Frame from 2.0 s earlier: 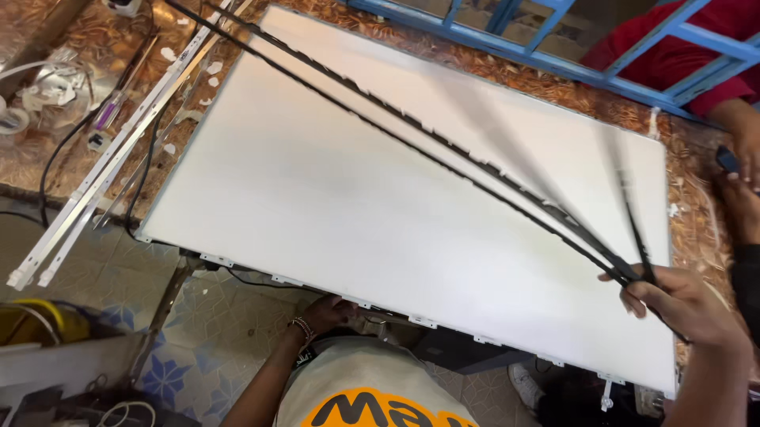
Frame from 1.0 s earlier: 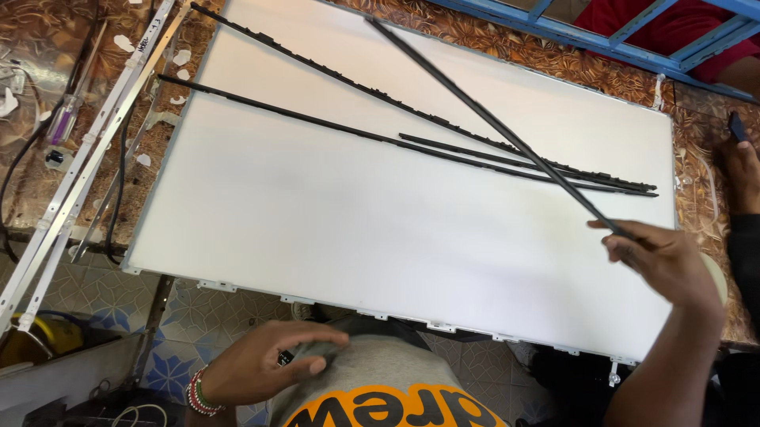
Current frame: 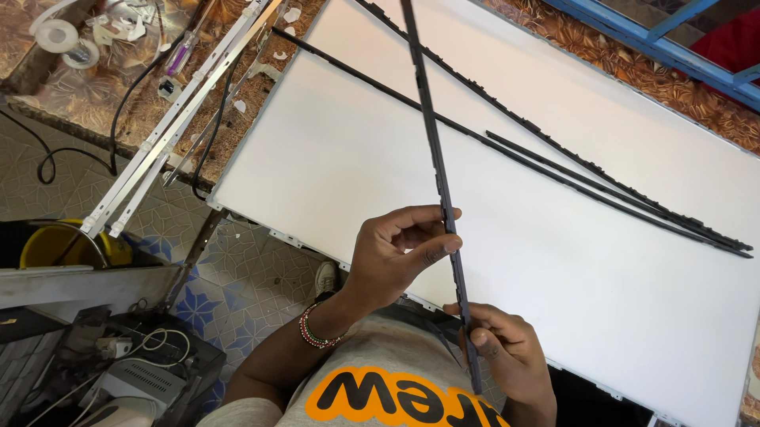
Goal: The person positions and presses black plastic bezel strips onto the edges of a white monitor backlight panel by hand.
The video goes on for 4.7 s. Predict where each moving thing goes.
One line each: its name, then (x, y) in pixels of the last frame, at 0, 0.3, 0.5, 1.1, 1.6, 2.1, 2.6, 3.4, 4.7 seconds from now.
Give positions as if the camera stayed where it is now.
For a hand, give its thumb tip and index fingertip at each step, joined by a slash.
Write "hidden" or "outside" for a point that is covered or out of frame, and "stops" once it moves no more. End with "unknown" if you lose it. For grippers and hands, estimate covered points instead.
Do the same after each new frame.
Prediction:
short black plastic bezel strip: (438, 166) (447, 165) (455, 166) (435, 171) (443, 173) (433, 172) (392, 178) (528, 266) (476, 237)
left hand: (457, 246)/(458, 215) (460, 254)/(461, 220) (464, 259)/(467, 224) (456, 250)/(452, 224) (460, 254)/(450, 228) (452, 247)/(443, 223) (396, 171)/(382, 150) (469, 214)/(477, 216) (428, 219)/(447, 184)
right hand: (474, 329)/(449, 309) (464, 332)/(445, 321) (463, 335)/(446, 321) (478, 328)/(442, 331) (469, 329)/(438, 333) (468, 328)/(437, 329) (466, 330)/(440, 319) (609, 330)/(590, 306) (573, 294)/(561, 283)

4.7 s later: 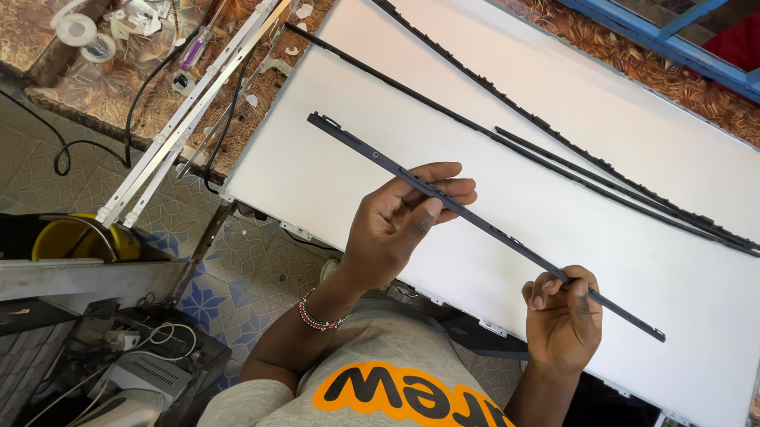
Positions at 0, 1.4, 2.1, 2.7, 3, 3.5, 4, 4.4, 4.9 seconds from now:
bunch of black plastic bezel strips: (528, 147) (528, 147) (528, 147) (528, 147) (528, 147) (528, 147) (558, 146) (668, 167) outside
short black plastic bezel strip: (484, 225) (379, 172) (288, 163) (374, 184) (495, 203) outside outside outside outside
left hand: (439, 204)/(457, 170) (287, 137)/(280, 104) (227, 139)/(228, 106) (330, 137)/(337, 105) (486, 177)/(491, 148) (657, 227)/(663, 206) (663, 203)/(663, 193) (727, 251)/(729, 239) outside
right hand: (581, 285)/(569, 274) (571, 273)/(529, 239) (545, 282)/(504, 259) (512, 362)/(520, 343) (587, 381)/(592, 356) outside outside outside outside

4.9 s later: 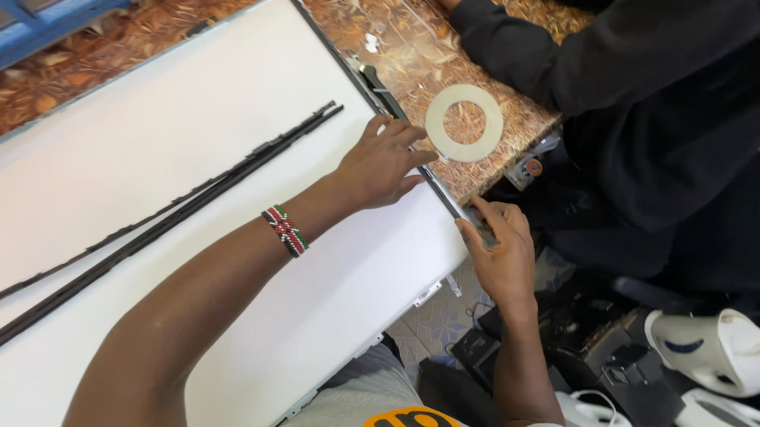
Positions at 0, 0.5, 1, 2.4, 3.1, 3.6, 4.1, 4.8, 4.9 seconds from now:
short black plastic bezel strip: (374, 104) (396, 126) (400, 131) (385, 113) (381, 111) (398, 129) (393, 122) stops
left hand: (421, 181)/(431, 158) (446, 197)/(455, 190) (450, 196)/(455, 192) (419, 159)/(413, 166) (429, 162)/(434, 157) (308, 319)/(329, 317) outside outside outside
right hand: (459, 221)/(475, 196) (476, 246)/(492, 233) (483, 243)/(490, 236) (474, 211)/(463, 209) (436, 171)/(440, 176) (414, 142)/(408, 142) (388, 122)/(394, 121) (383, 111)/(387, 111) (381, 106)/(388, 110)

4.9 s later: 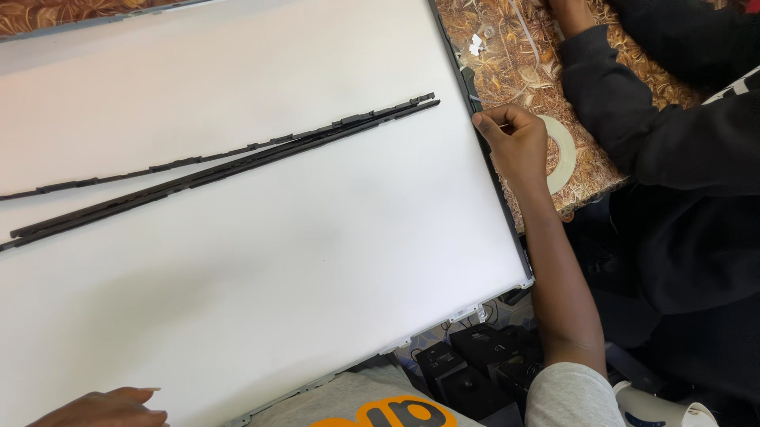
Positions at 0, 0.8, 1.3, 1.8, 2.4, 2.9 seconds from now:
left hand: outside/(160, 418) outside/(161, 406) outside/(171, 394) (146, 420)/(174, 392) stops
right hand: (475, 116)/(479, 122) (495, 105)/(501, 116) (471, 118)/(477, 114) (472, 118)/(480, 115) (474, 122)/(476, 121) (486, 113)/(481, 116)

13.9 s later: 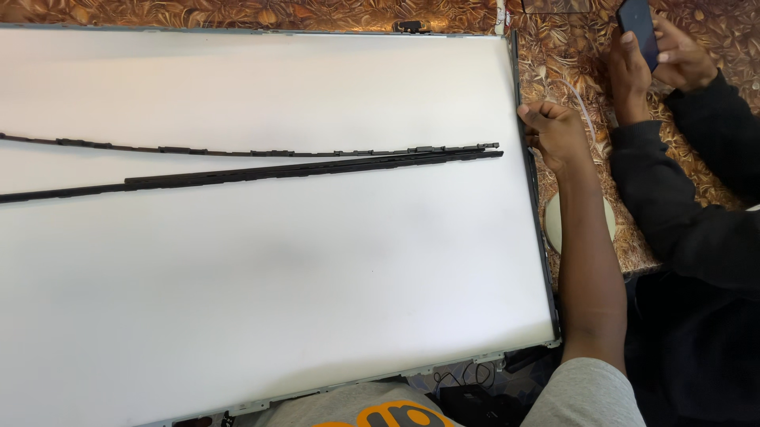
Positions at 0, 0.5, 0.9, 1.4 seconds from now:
short black plastic bezel strip: (534, 190) (539, 191) (535, 189) (544, 253)
right hand: (522, 108)/(522, 112) (525, 107)/(528, 111) (539, 114)/(527, 124) (547, 282)/(546, 257)

